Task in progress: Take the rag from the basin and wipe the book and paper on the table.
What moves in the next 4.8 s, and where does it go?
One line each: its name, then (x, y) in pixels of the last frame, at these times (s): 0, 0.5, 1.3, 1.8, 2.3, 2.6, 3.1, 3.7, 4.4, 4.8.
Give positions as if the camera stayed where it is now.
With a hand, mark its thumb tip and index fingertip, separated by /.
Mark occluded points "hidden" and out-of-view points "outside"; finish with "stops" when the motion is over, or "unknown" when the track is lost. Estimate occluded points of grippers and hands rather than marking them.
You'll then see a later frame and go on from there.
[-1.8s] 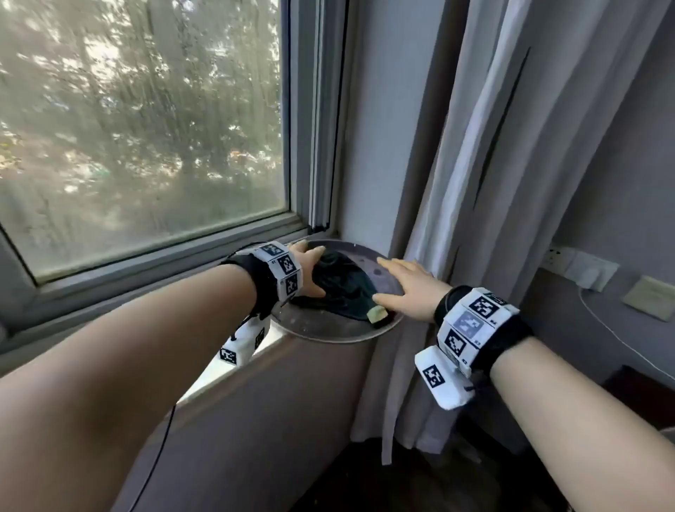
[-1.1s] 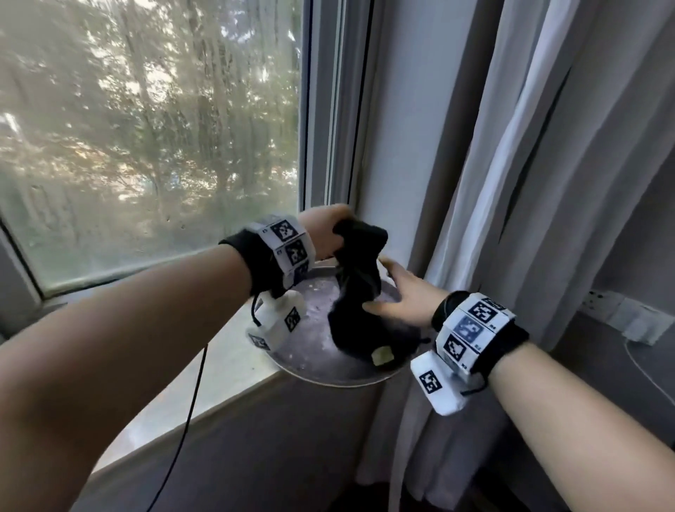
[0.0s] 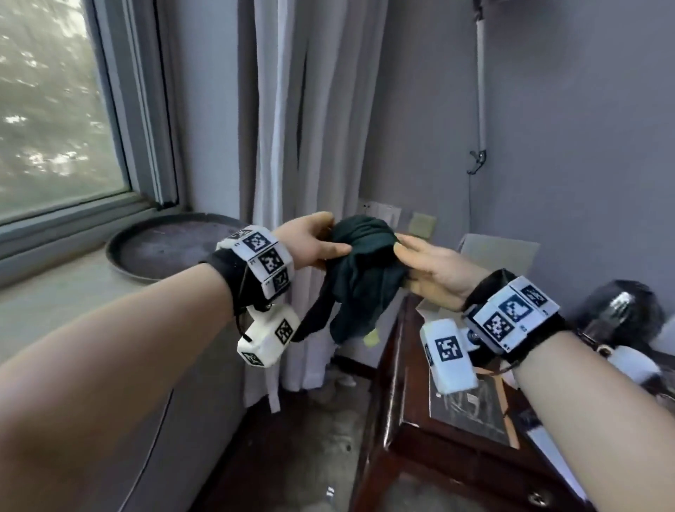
dark green rag: (361, 272) (513, 336) (540, 420) (477, 424) (490, 434) (492, 470) (485, 453) (476, 427) (451, 419) (449, 416)
dark book with orange border: (475, 406) (475, 406) (475, 406) (459, 400) (462, 403) (459, 402) stops
left hand: (348, 248)/(343, 237) (513, 314)/(502, 292) (464, 432)/(466, 400) (452, 437)/(450, 410) (442, 428)/(451, 413) (439, 426)/(448, 413) (435, 425)/(444, 410) (432, 426)/(438, 399) (423, 421)/(421, 397) (424, 421)/(422, 398)
right hand: (387, 249)/(375, 237) (533, 314)/(505, 309) (544, 398)/(542, 386) (487, 433)/(474, 408) (500, 429)/(483, 412) (496, 450)/(473, 439) (492, 433)/(472, 419) (487, 421)/(472, 405) (459, 424)/(445, 409) (456, 417)/(441, 406)

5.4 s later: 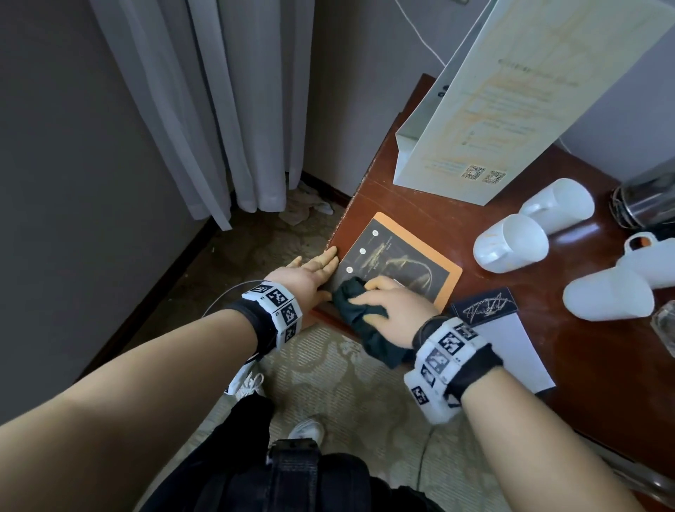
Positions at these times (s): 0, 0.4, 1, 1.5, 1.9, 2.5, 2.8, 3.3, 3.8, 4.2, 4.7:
dark green rag: (361, 316) (366, 313) (384, 282) (370, 273) (372, 271) (451, 290) (415, 296) (411, 326) (455, 255) (391, 276) (439, 281)
left hand: (329, 291)/(336, 254) (328, 296)/(336, 255) (326, 289)/(338, 255) (321, 312)/(349, 279) (322, 311)/(348, 279) (358, 297)/(369, 255) (355, 306)/(364, 256) stops
right hand: (365, 308)/(346, 294) (371, 302)/(347, 295) (385, 272)/(367, 261) (367, 257)/(351, 240) (374, 258)/(361, 238) (452, 257)/(447, 235) (422, 286)/(414, 269) (417, 319)/(401, 296) (456, 277)/(470, 256) (386, 296)/(397, 257) (450, 294)/(445, 266)

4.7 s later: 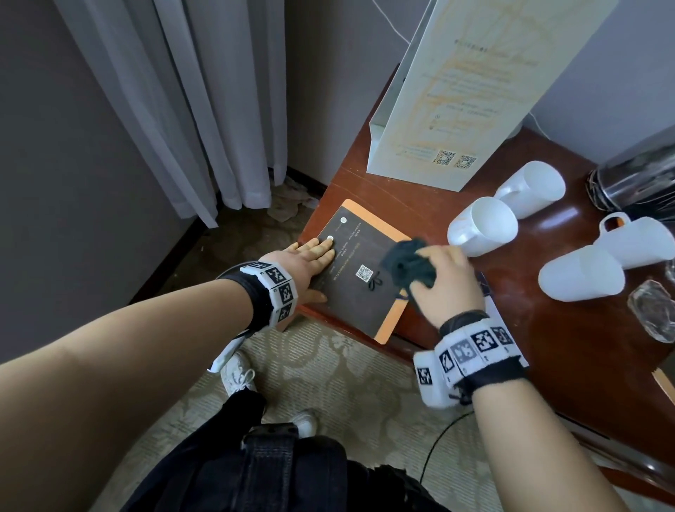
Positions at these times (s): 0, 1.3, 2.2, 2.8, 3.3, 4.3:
dark green rag: (408, 265) (361, 237) (327, 289) (348, 308) (423, 316) (406, 249)
dark book with orange border: (364, 268) (351, 263) (359, 261) (358, 261) (363, 262) (335, 248)
left hand: (325, 297)/(335, 247) (305, 288)/(313, 233) (302, 292)/(313, 235) (300, 288)/(313, 237) (326, 298)/(343, 261) (308, 267)/(321, 223)
right hand: (418, 277)/(414, 249) (367, 234)/(370, 214) (342, 320)/(319, 313) (366, 341)/(345, 307) (434, 330)/(428, 285) (411, 262)/(417, 225)

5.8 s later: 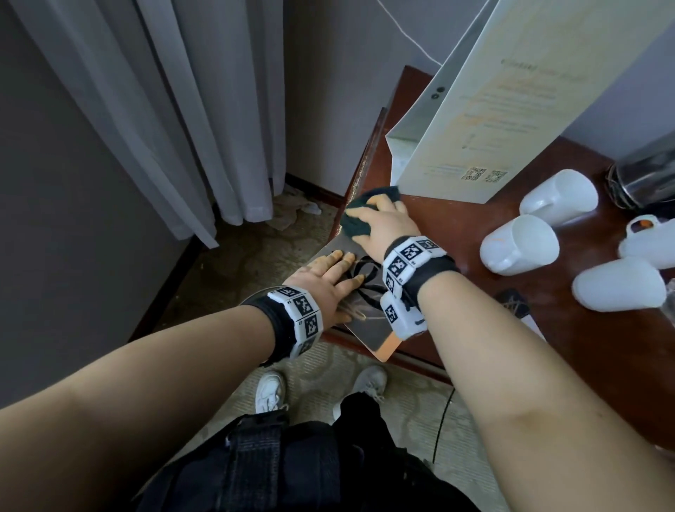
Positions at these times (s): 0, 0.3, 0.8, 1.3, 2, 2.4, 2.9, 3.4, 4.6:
dark green rag: (364, 210) (378, 214) (352, 225) (429, 224) (407, 330) (399, 302) (401, 275) (384, 342) (381, 277)
dark book with orange border: (364, 287) (369, 286) (366, 290) (373, 282) (375, 282) (374, 281) (374, 281) (375, 280) (382, 276)
left hand: (353, 313)/(364, 268) (354, 313)/(365, 268) (354, 313)/(365, 268) (355, 313)/(365, 268) (355, 313)/(366, 267) (355, 313)/(366, 268) (352, 315)/(365, 269) (345, 313)/(358, 259) (328, 306)/(335, 259)
right hand: (356, 231)/(347, 209) (387, 232)/(370, 214) (364, 238)/(338, 223) (439, 213)/(429, 194) (416, 321)/(392, 308) (410, 315)/(391, 290) (403, 290)/(398, 263) (399, 337)/(369, 325) (390, 273)/(378, 248)

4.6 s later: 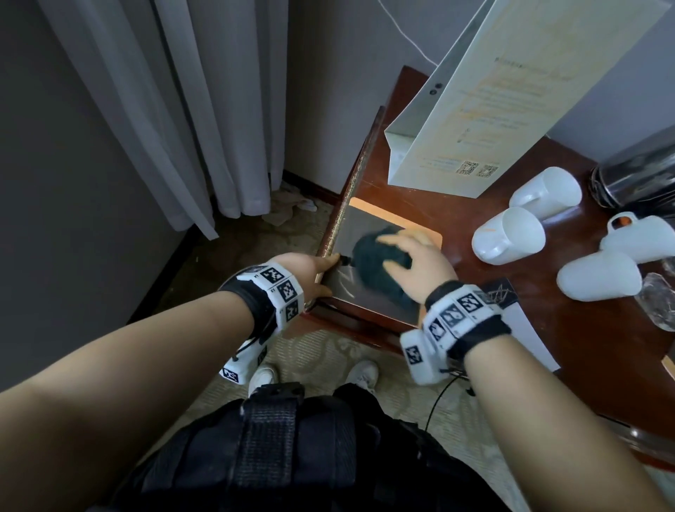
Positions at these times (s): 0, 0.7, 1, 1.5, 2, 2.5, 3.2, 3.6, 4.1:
dark green rag: (379, 262) (363, 251) (383, 303) (391, 276) (352, 240) (375, 244) (416, 275) (423, 298) (471, 299)
left hand: (328, 290)/(334, 245) (327, 294)/(334, 248) (326, 292)/(334, 244) (329, 291)/(340, 246) (325, 293)/(336, 257) (326, 294)/(339, 250) (327, 292)/(340, 248) (331, 290)/(341, 247) (450, 310)/(451, 244)
right hand: (388, 258)/(377, 235) (366, 265)/(352, 244) (389, 297)/(368, 296) (406, 283)/(384, 265) (363, 242)/(339, 221) (386, 239)/(366, 220) (422, 270)/(423, 247) (431, 292)/(430, 268) (468, 301)/(495, 264)

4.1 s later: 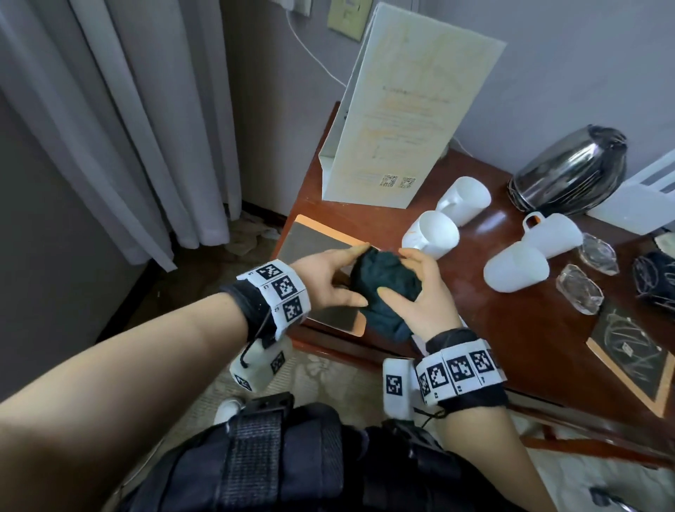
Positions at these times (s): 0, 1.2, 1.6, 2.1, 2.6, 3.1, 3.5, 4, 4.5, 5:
dark green rag: (383, 287) (533, 328) (514, 328) (422, 290) (439, 300) (463, 312) (460, 312) (448, 308) (439, 309) (426, 306)
white notepad in navy holder: hidden (534, 366) (532, 378) (514, 377) (502, 368) (505, 369) (506, 368) (511, 369) (512, 370) (527, 376)
left hand: (364, 299)/(366, 242) (466, 393)/(464, 342) (462, 383)/(436, 354) (430, 379)/(424, 321) (426, 380)/(421, 322) (428, 380)/(421, 321) (427, 380)/(420, 321) (428, 381)/(421, 321) (428, 380)/(421, 320) (442, 371)/(426, 320)
right hand: (379, 289)/(396, 253) (528, 324)/(539, 301) (506, 326)/(522, 302) (434, 300)/(410, 277) (452, 301)/(423, 286) (471, 310)/(451, 319) (469, 316)/(449, 307) (466, 313)/(438, 303) (460, 314)/(430, 306) (450, 312)/(423, 303)

